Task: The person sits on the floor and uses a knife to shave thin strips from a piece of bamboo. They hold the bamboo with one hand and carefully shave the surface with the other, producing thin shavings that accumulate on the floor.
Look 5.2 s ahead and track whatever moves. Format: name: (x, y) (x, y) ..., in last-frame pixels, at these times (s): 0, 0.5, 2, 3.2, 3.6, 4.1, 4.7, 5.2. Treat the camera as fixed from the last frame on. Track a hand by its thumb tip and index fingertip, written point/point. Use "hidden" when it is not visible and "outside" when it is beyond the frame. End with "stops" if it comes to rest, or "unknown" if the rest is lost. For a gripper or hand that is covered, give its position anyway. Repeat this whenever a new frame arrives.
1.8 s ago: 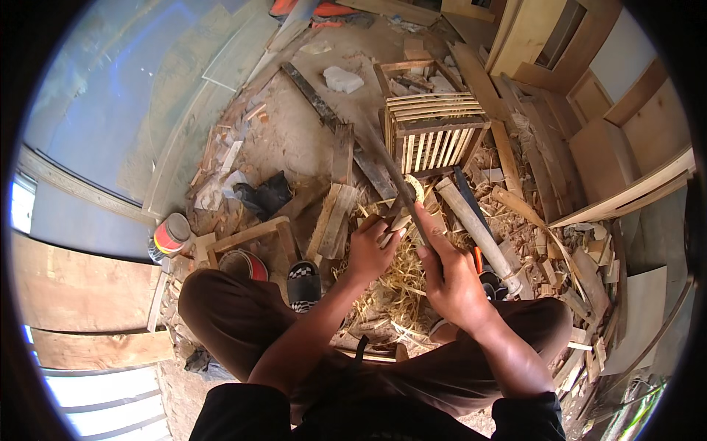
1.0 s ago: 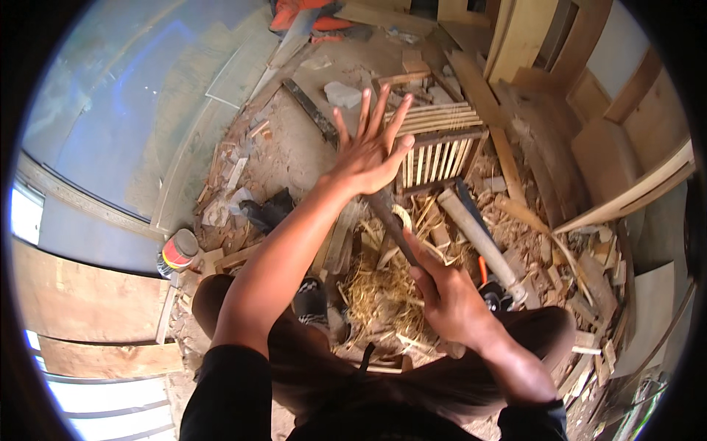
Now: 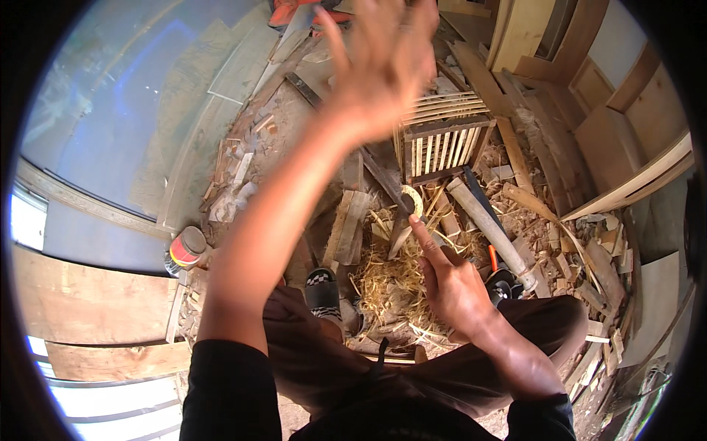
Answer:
long knife with wooden handle: (402, 206) (403, 207) (407, 214) (393, 232) (405, 227) (407, 221) (399, 224) (407, 232)
half-round bamboo section: (405, 216) (408, 214) (407, 211) (394, 222) (395, 212) (392, 202) (382, 205) (397, 210)
left hand: (439, 89)/(439, 31) (400, 59)/(415, 20) (418, 128)/(417, 96) (389, 149)/(388, 123) (375, 148)/(365, 134) (368, 146)/(354, 126) (364, 172)/(353, 151) (378, 186)/(366, 162)
right hand: (424, 266)/(418, 219) (420, 261)/(418, 214) (423, 256)/(439, 244) (417, 264)/(429, 251) (425, 248)/(447, 237) (431, 243)/(463, 239) (421, 236)/(444, 231) (429, 246)/(446, 241)

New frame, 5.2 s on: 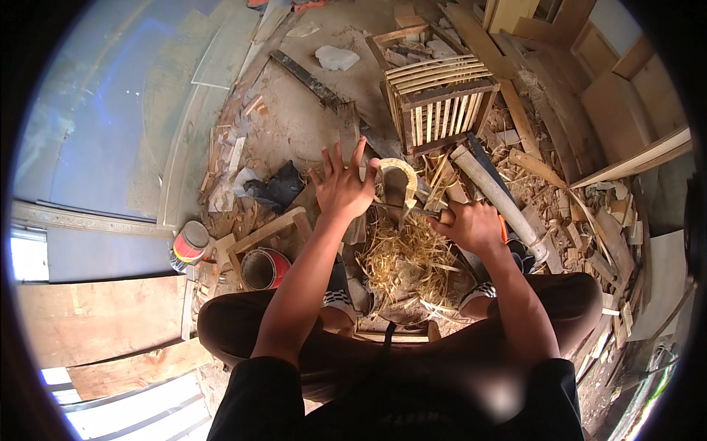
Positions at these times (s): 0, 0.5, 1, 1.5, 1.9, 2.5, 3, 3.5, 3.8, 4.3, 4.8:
long knife with wooden handle: (411, 211) (413, 207) (412, 210) (408, 227) (406, 213) (412, 238) (393, 222) (412, 222) (399, 226) (378, 179) (393, 194)
half-round bamboo section: (398, 186) (384, 176) (382, 182) (382, 201) (375, 161) (394, 217) (368, 178) (395, 194) (374, 199) (414, 118) (429, 170)
left hand: (375, 163)/(360, 138) (354, 147)/(342, 113) (360, 171)/(353, 145) (366, 188)/(355, 170) (348, 165)/(338, 144) (379, 195)/(373, 185) (307, 100)/(312, 95) (398, 192)/(387, 146) (378, 174)/(380, 145) (224, 91)/(240, 87) (226, 97)/(243, 98)
right hand: (435, 224)/(452, 217) (434, 221)/(460, 215) (430, 223)/(447, 212) (424, 239)/(440, 235) (425, 226)/(450, 221) (428, 246)/(441, 243) (406, 233)/(418, 224) (411, 251)/(419, 236) (413, 251)/(412, 229) (410, 224)/(405, 192) (410, 233)/(416, 213)

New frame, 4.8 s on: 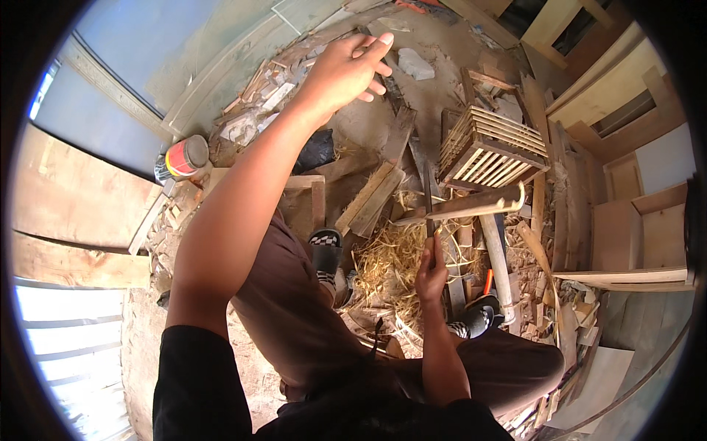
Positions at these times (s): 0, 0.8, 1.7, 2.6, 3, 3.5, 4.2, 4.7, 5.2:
long knife with wooden handle: (429, 209) (420, 212) (424, 212) (441, 199) (418, 216) (446, 186) (440, 190) (411, 225) (410, 222)
half-round bamboo section: (470, 205) (461, 198) (464, 166) (500, 181) (457, 194) (537, 207) (539, 209) (451, 272) (461, 263)
left hand: (392, 38)/(383, 49) (474, 162)/(467, 117) (483, 119)/(464, 112) (415, 42)/(406, 61) (399, 37)/(395, 52) (405, 45)/(396, 55) (430, 58)/(419, 65) (482, 184)/(474, 160) (451, 287)/(456, 281)
right hand: (427, 250)/(438, 235) (421, 245)/(431, 229) (421, 243)/(435, 226) (438, 237)/(452, 222) (417, 250)/(427, 237) (442, 229)/(456, 212) (436, 231)/(449, 216) (416, 256)/(417, 250) (418, 254)/(425, 245)

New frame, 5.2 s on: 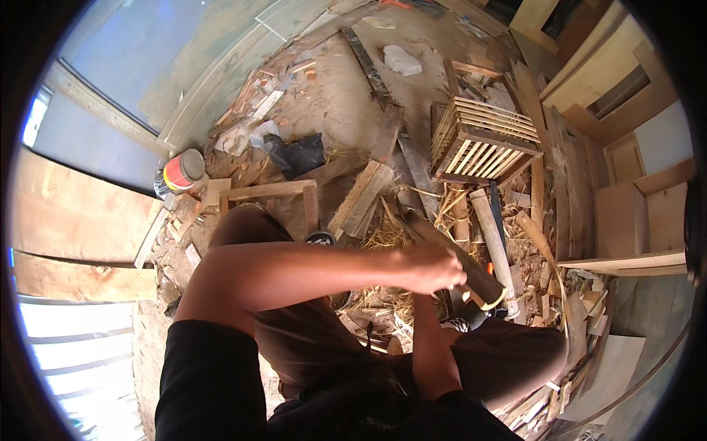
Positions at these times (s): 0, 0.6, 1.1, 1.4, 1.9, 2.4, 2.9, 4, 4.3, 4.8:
long knife with wooden handle: (403, 220) (401, 232) (410, 228) (418, 229) (403, 246) (410, 227) (497, 255) (581, 314) (572, 340) (556, 342)
half-round bamboo section: (455, 259) (446, 173) (471, 214) stops
thin bamboo strip: (418, 248) (408, 173) (397, 160) (386, 153) (379, 150) (382, 119) (407, 117) (511, 248) (525, 298) (506, 266)
left hand: (443, 284)/(448, 278) (419, 150)/(419, 151) (398, 120)/(400, 120) (384, 102)/(385, 106) (371, 98)/(378, 102) (356, 70)/(365, 69) (346, 52)/(354, 52) (547, 184)/(525, 159) (537, 287)/(538, 275) (522, 251)/(520, 249)
right hand: (412, 252)/(420, 243) (406, 250)/(403, 252) (411, 254)/(414, 249) (418, 255)/(421, 252) (401, 273)/(403, 276) (412, 256)/(404, 269) (497, 290)/(480, 289) (570, 329)/(563, 309) (558, 353)/(551, 335) (535, 363)/(525, 348)

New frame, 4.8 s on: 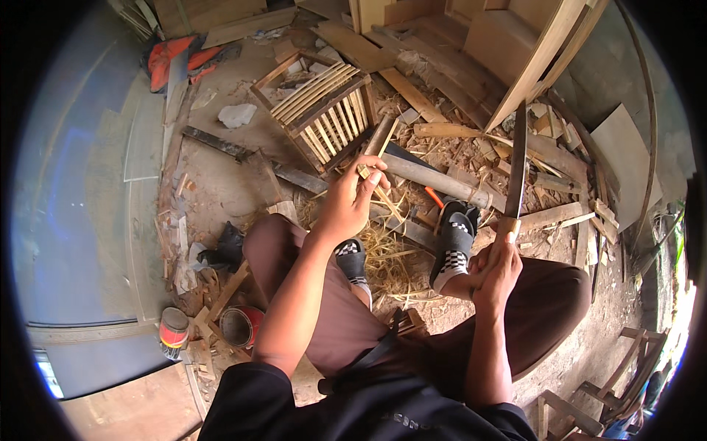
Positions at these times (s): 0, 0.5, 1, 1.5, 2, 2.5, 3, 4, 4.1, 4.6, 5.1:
long knife with wooden handle: (514, 198) (442, 180) (470, 173) (411, 212) (382, 218) (382, 221) (392, 220) (386, 222) (379, 231) (384, 226) (396, 210)
thin bamboo strip: (382, 195) (370, 204) (377, 206) (370, 195) (348, 197) (349, 196) (367, 192) (346, 193) (345, 199) (350, 200) (357, 196)
left hand: (379, 173)/(383, 170) (353, 184)/(358, 184) (345, 172)/(368, 197) (323, 154)/(343, 184) (295, 173)/(310, 202) (297, 177)/(316, 204) (325, 171)/(342, 200) (278, 181)/(305, 209) (289, 179)/(309, 205) (292, 185)/(315, 210) (307, 179)/(329, 208)
right hand: (511, 234)/(491, 230) (434, 213)/(429, 221) (475, 193)/(445, 197) (410, 240)/(403, 252) (388, 239)/(387, 256) (386, 242)/(389, 258) (399, 242)/(394, 262) (392, 242)/(389, 264) (385, 248)/(385, 270) (389, 247)/(387, 269) (396, 235)/(397, 250)

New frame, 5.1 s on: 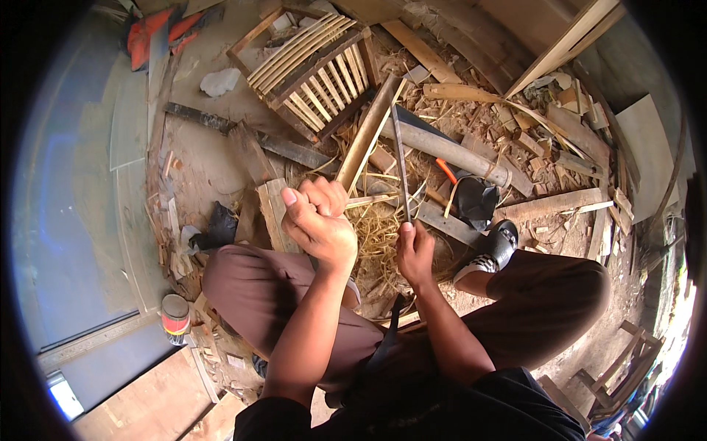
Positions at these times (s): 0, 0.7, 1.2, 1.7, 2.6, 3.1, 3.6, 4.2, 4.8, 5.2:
long knife with wooden handle: (404, 193) (411, 208) (414, 181) (431, 190) (403, 231) (416, 181) (411, 194) (434, 186) (418, 211) (402, 229)
thin bamboo strip: (353, 202) (362, 203) (356, 206) (354, 210) (342, 214) (336, 208) (348, 204) (341, 210) (333, 207) (315, 201)
left hand: (282, 185)/(316, 217) (286, 186)/(320, 214) (283, 187)/(319, 215) (276, 191)/(313, 216) (264, 192)/(294, 217) (262, 197)/(296, 218) (279, 180)/(311, 206) (270, 188)/(303, 212) (254, 185)/(285, 204) (227, 186)/(257, 206)
right hand: (404, 224)/(404, 240) (401, 236)/(405, 247) (397, 231)/(404, 243) (406, 235)/(410, 245) (396, 262)/(400, 267) (401, 234)/(406, 238) (399, 243)/(405, 250) (409, 239)/(412, 248) (404, 248)/(406, 258) (400, 255)/(398, 263)

